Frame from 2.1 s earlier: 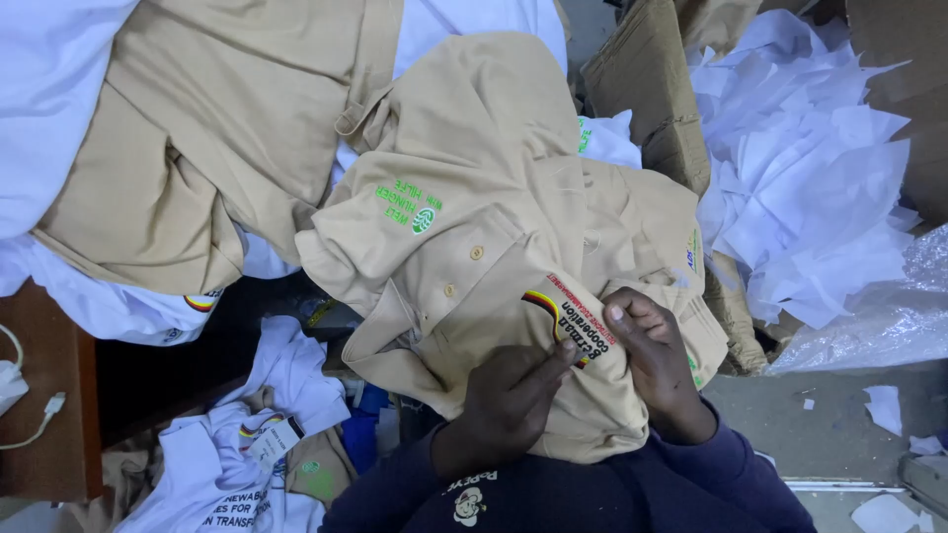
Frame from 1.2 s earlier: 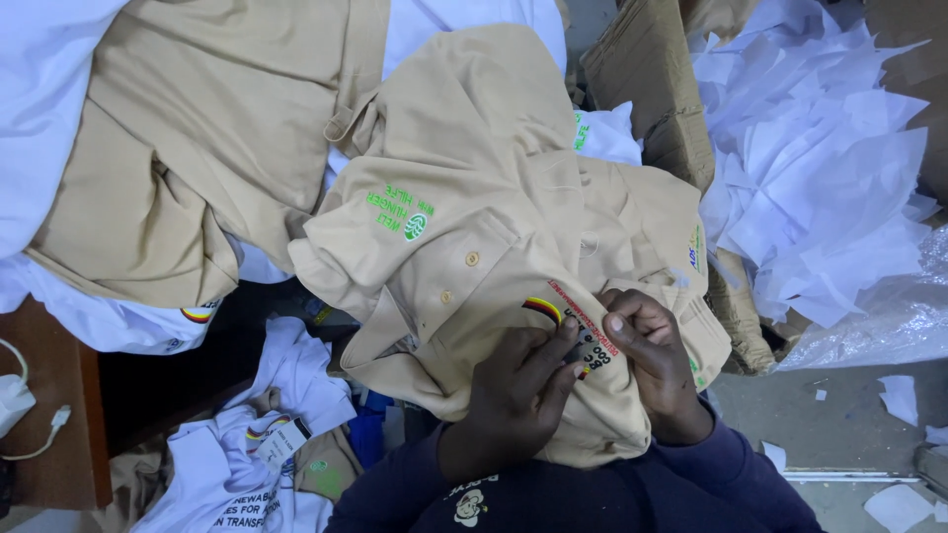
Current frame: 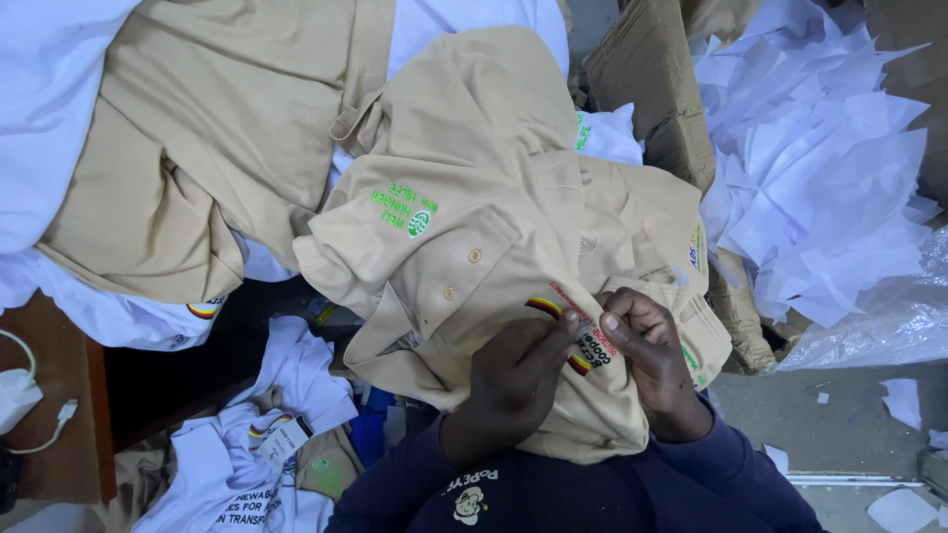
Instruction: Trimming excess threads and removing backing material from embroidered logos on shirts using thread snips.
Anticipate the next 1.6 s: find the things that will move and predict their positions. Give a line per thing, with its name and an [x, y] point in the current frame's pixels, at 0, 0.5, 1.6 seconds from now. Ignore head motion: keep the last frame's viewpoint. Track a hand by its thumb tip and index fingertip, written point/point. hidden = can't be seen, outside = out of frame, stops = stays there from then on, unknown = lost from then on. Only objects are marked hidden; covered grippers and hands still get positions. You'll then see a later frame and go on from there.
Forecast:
left hand: [562, 346]/[575, 320] [566, 350]/[579, 318] [462, 330]/[438, 277]
right hand: [602, 319]/[606, 335] [603, 318]/[609, 335] [600, 304]/[582, 322]

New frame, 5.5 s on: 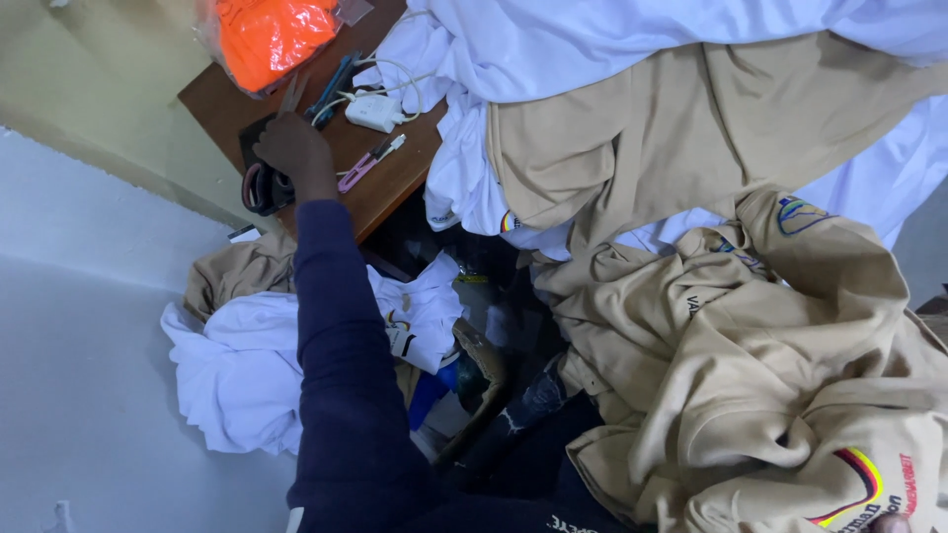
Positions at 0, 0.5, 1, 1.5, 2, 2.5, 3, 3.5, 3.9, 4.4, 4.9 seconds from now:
beige embroidered polo shirt: hidden [802, 423] [901, 483] [876, 424] [843, 427] [830, 423] [827, 424] [831, 429] [833, 427] [830, 426] [824, 427]
yellow lighter: hidden hidden [713, 411] [844, 460] [813, 481] [785, 474] hidden hidden hidden hidden hidden
left hand: [291, 127]/[299, 138] [292, 139]/[283, 139] [650, 391]/[654, 391] [818, 467]/[818, 448] [808, 474]/[803, 502] [790, 449]/[770, 499] [810, 469]/[755, 498] [813, 454]/[760, 482] [840, 477]/[785, 495] [837, 494]/[781, 503] [839, 482]/[792, 510]

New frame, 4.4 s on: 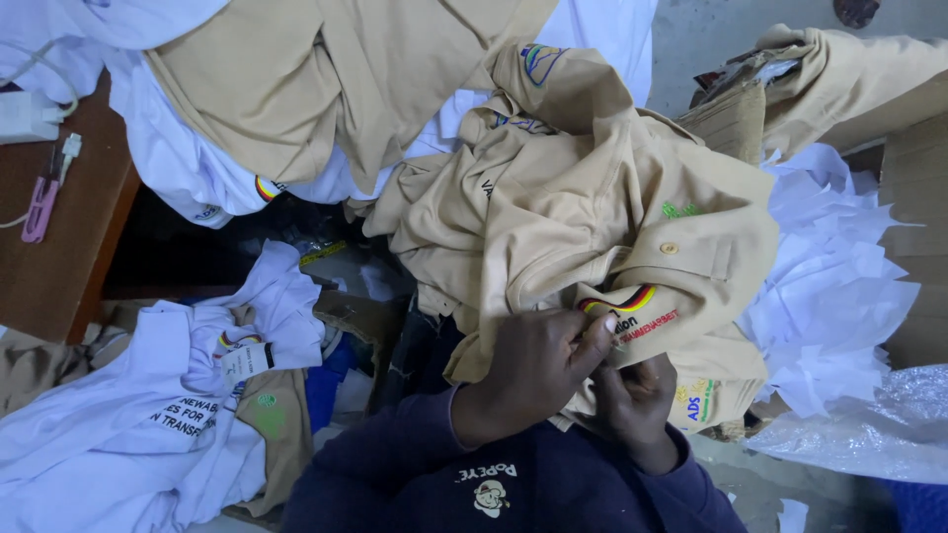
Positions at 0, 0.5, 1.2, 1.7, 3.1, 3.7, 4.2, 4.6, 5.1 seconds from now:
beige embroidered polo shirt: [612, 255] [614, 256] [640, 271] [556, 296] [654, 272] [676, 283] [633, 426] stops
pink thread snips: [40, 206] [40, 206] [40, 206] [40, 206] [479, 103] [277, 30] [530, 355] [411, 273] [432, 312]
yellow lighter: hidden hidden [614, 327] [296, 238] outside stops
white embroidered polo shirt: hidden [410, 70] [410, 70] [410, 70] [410, 70] [525, 65] [567, 230] [678, 303] [641, 277]
left hand: [611, 320]/[583, 347] [607, 311]/[591, 348] [602, 352]/[624, 320] [293, 253]/[269, 213] [464, 102]/[426, 11] [389, 1]/outside [585, 391]/[586, 389] [492, 252]/[498, 242] [484, 318]/[529, 255]
right hand: [602, 349]/[601, 347] [600, 351]/[600, 353] [634, 388]/[630, 335] [597, 343]/[644, 296] [577, 343]/[595, 301] [605, 366]/[595, 353] [688, 298]/[648, 265] [692, 350]/[691, 306] [640, 389]/[656, 346]

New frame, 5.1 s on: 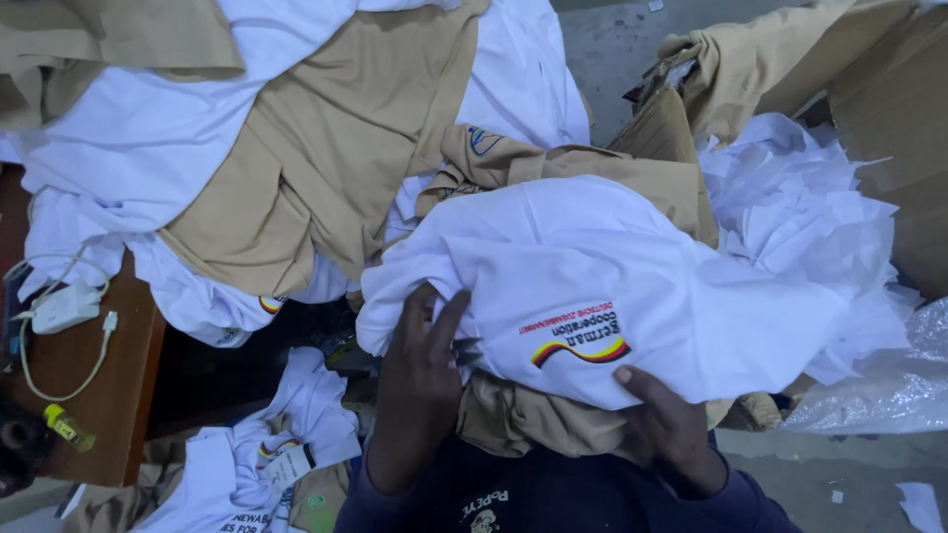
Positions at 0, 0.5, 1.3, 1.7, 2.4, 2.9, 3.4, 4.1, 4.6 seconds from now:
pink thread snips: [391, 364] [413, 392] [551, 378] [555, 377] [556, 371] [555, 367] [558, 370] [575, 319] [584, 318]
left hand: [450, 359]/[470, 296] [464, 380]/[446, 335] [553, 389]/[544, 350] [551, 389]/[545, 346] [553, 376]/[557, 355] [548, 369]/[551, 353] [557, 372]/[558, 349] [597, 340]/[607, 315] [597, 335]/[612, 318]
right hand: [623, 391]/[626, 347] [601, 377]/[614, 333] [613, 408]/[626, 370] [622, 389]/[625, 371] [628, 390]/[628, 369] [631, 364]/[607, 354] [646, 370]/[653, 316] [627, 386]/[646, 351] [629, 386]/[645, 353]

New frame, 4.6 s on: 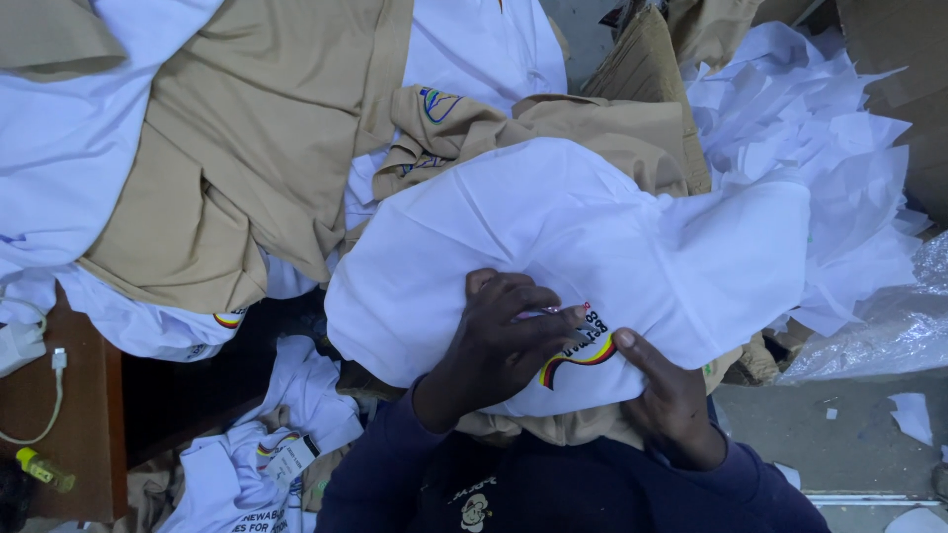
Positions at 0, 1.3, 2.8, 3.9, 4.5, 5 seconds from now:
pink thread snips: [554, 312] [539, 318] [543, 315] [539, 315] [535, 314] [557, 316]
left hand: [567, 335]/[582, 317] [563, 339]/[566, 316] [560, 326]/[573, 328] [554, 334]/[569, 321] [554, 328]/[570, 316] [561, 318]/[562, 290]
right hand: [613, 369]/[626, 337] [611, 378]/[633, 340] [610, 381]/[633, 336] [615, 370]/[632, 339] [614, 384]/[637, 339] [591, 352]/[584, 307]

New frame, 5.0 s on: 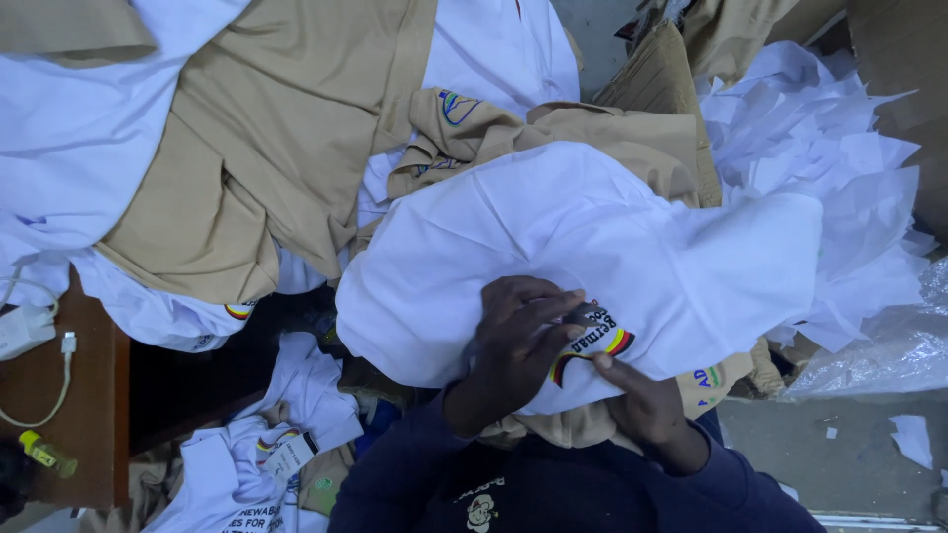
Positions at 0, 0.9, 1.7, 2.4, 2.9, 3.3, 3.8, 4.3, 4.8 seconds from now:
pink thread snips: [570, 320] [547, 324] [549, 325] [541, 319] [539, 315] [557, 325] hidden hidden hidden
white embroidered polo shirt: [575, 266] [574, 270] [575, 268] [574, 273] [577, 269] [576, 268] [571, 266] [558, 280] [500, 356]
left hand: [575, 322]/[576, 294] [554, 337]/[562, 315] [556, 339]/[560, 317] [556, 332]/[563, 318] [550, 322]/[563, 314] [555, 329]/[558, 312] [508, 385]/[536, 335] [588, 413]/[627, 364] [428, 366]/[450, 352]
right hand: [599, 358]/[593, 313] [609, 389]/[632, 355] [625, 368]/[623, 345] [622, 370]/[624, 337] [618, 382]/[625, 362] [640, 345]/[628, 310] [591, 391]/[590, 360] [515, 418]/[504, 373] [669, 352]/[687, 292]

